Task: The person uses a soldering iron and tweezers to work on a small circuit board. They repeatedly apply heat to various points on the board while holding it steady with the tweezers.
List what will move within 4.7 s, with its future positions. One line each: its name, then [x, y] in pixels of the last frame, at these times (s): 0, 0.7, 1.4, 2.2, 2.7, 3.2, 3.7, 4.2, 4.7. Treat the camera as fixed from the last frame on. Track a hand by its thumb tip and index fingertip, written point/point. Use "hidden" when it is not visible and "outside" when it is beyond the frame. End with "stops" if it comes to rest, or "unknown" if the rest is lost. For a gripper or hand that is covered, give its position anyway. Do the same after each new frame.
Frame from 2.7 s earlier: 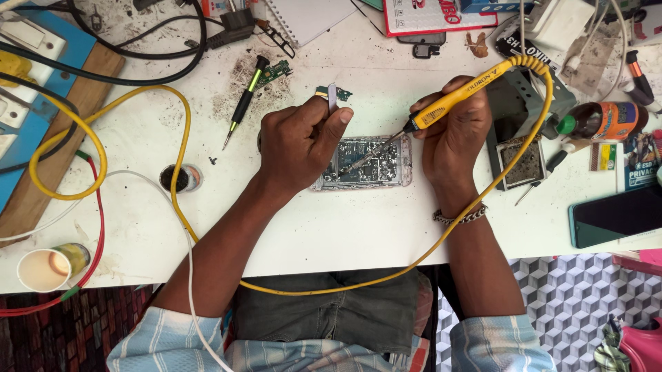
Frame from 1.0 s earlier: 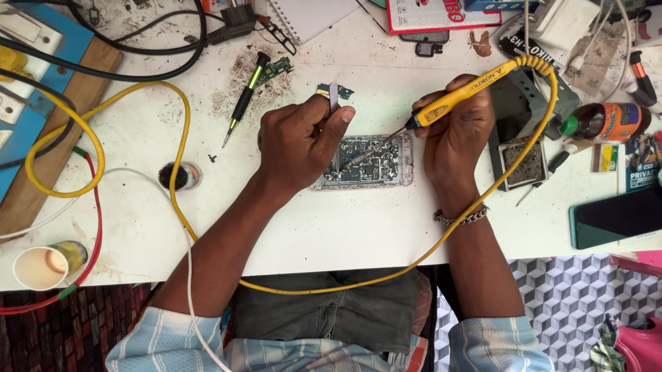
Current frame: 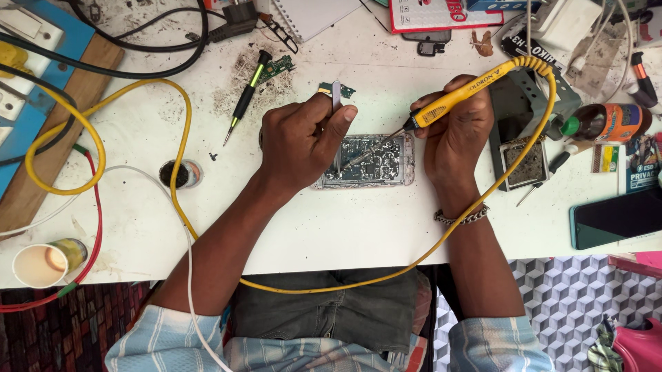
metal tweezers: [337, 126] [336, 125] [334, 125] [326, 120] [319, 118] [323, 118] [324, 117] [328, 121] [320, 117]
left hand: [351, 108]/[327, 133] [351, 108]/[327, 132] [349, 107]/[325, 134] [339, 101]/[317, 131] [329, 95]/[306, 127] [337, 99]/[322, 123] [340, 100]/[329, 120] [344, 102]/[335, 116] [332, 91]/[320, 118]

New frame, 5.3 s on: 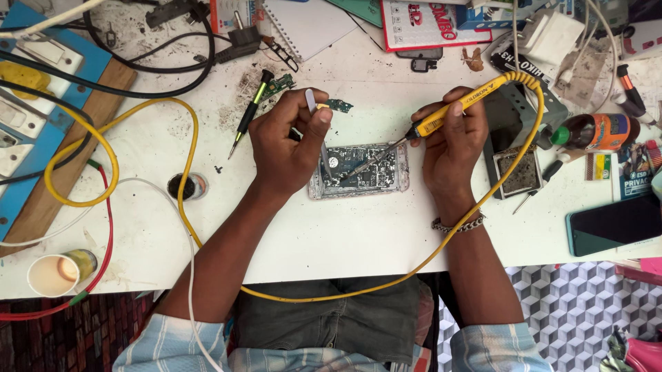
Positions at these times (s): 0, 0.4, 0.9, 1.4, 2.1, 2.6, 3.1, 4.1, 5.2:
left hand: [329, 109]/[325, 98] [331, 111]/[326, 117] stops
right hand: [459, 101]/[448, 97] [455, 107]/[446, 101] [462, 105]/[447, 101] [455, 107]/[444, 102] [447, 108]/[440, 104] [443, 109]/[439, 104] [453, 107]/[443, 102] [452, 109]/[443, 102] [459, 106]/[446, 103]

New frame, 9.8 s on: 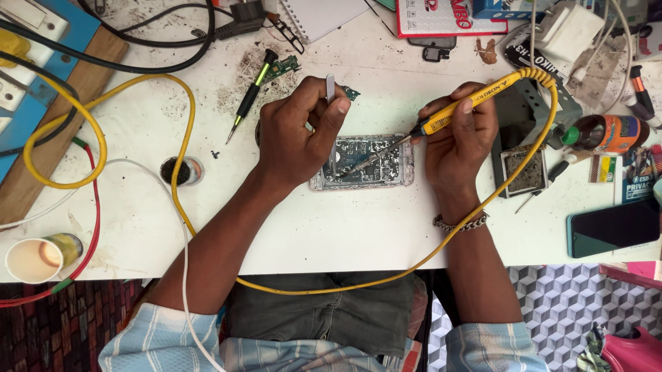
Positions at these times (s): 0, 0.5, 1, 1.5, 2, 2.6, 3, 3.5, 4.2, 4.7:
left hand: [345, 99]/[339, 105] [345, 99]/[339, 103] [345, 99]/[339, 105] [344, 101]/[339, 106] [343, 100]/[338, 106] [342, 101]/[337, 107] [344, 100]/[338, 106] [345, 101]/[340, 105] [352, 102]/[344, 104] [360, 110]/[350, 113]

